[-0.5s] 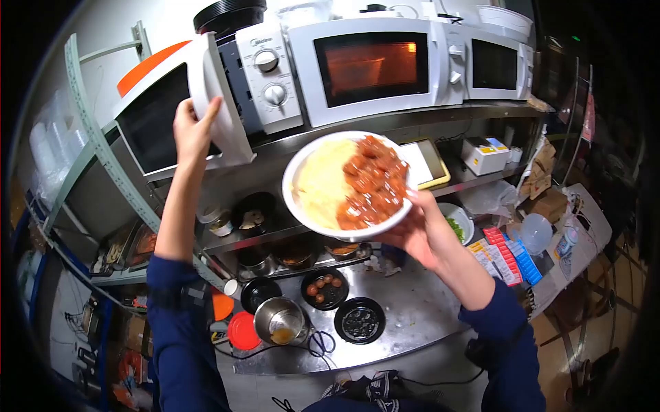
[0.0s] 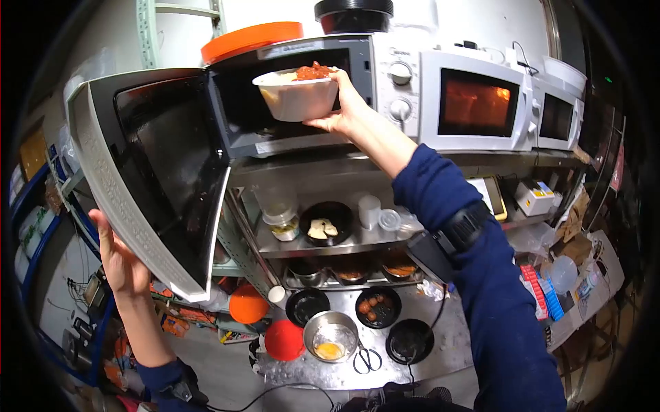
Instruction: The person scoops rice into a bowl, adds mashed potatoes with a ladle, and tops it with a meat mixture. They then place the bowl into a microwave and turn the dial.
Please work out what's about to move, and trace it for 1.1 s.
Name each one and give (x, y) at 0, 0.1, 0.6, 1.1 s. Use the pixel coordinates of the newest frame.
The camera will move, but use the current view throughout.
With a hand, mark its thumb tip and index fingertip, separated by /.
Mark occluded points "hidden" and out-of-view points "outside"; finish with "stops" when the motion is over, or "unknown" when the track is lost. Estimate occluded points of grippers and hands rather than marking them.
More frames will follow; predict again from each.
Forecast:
white microwave door: (155, 175) (146, 176) (142, 174) (262, 113)
left hand: (95, 222)/(108, 197) (91, 225)/(101, 200) (119, 268)/(92, 230) (222, 167)/(228, 135)
right hand: (330, 66)/(318, 82) (317, 65)/(306, 78) (312, 83)/(303, 94) (330, 108)/(333, 117)

